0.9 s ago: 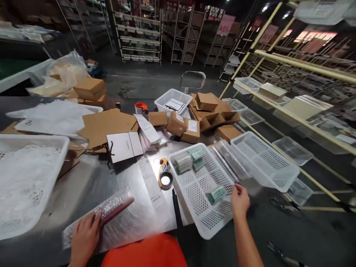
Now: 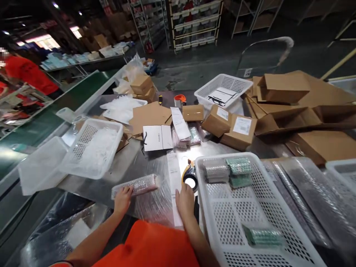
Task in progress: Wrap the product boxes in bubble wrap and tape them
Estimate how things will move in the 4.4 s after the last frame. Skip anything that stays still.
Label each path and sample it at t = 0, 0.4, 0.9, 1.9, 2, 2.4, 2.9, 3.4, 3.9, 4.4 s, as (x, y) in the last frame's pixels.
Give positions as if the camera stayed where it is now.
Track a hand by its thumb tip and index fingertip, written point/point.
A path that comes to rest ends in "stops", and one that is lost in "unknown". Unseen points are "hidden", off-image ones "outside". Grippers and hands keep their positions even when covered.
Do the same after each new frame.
long bubble-wrapped box: (135, 186) (136, 186) (137, 186) (137, 185) (136, 186) (136, 178) (139, 171) (138, 163) (137, 175) (137, 177)
yellow tape dispenser: (189, 177) (190, 174) (149, 196) (130, 219) (130, 223) (129, 198) (129, 202) (127, 178) (126, 187) (131, 199)
left hand: (127, 195)/(132, 188) (128, 195)/(136, 186) (131, 194)/(137, 191) (132, 195)/(136, 175) (131, 196)/(137, 175) (129, 184)/(136, 166) (130, 180)/(137, 165) (129, 173)/(134, 157) (129, 190)/(133, 169) (129, 188)/(134, 170)
right hand: (180, 190)/(181, 186) (183, 179)/(186, 181) (144, 204)/(153, 205) (129, 218)/(135, 226) (130, 222)/(136, 229) (129, 196)/(133, 204) (128, 202)/(132, 210) (126, 178)/(131, 186) (125, 185)/(129, 195) (132, 199)/(133, 209)

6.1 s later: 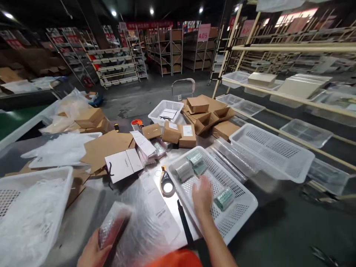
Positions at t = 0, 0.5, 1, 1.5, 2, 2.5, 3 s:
long bubble-wrapped box: hidden (120, 238) (172, 212) (216, 203) (218, 209) (221, 212) (220, 217)
small green bubble-wrapped box: (224, 198) (202, 187) (192, 182) stops
long bubble-wrapped box: (236, 157) (236, 157) (236, 157) (236, 157) (235, 153) (231, 154) (217, 192)
right hand: (194, 185)/(197, 177) (200, 182)/(209, 183) (206, 180)/(209, 177) (259, 177)/(265, 176) (244, 160)/(249, 156) (230, 160)/(238, 152) (227, 189)/(211, 183)

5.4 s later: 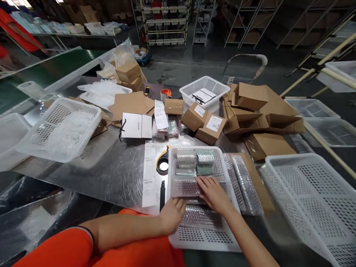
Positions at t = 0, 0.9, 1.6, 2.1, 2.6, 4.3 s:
long bubble-wrapped box: (195, 188) (201, 189) (200, 184) (205, 182) stops
long bubble-wrapped box: (246, 183) (242, 179) (204, 212) (207, 201) (206, 199) (202, 200)
long bubble-wrapped box: (234, 182) (234, 182) (234, 182) (234, 182) (231, 177) (205, 227)
left hand: (182, 219)/(184, 207) (183, 195)/(193, 185) (186, 193)/(194, 180) (196, 214)/(201, 186) (196, 217)/(202, 190) (156, 163)/(154, 164)
right hand: (205, 192)/(194, 180) (239, 176)/(246, 171) (210, 221)/(195, 203) (211, 204)/(205, 194) (229, 178)/(230, 171) (214, 234)/(203, 211)

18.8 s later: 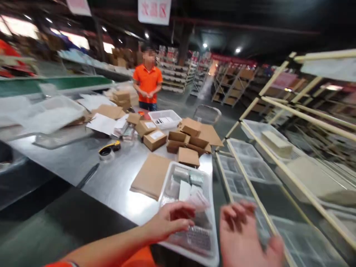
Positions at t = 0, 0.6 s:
left hand: (190, 227)/(195, 213) outside

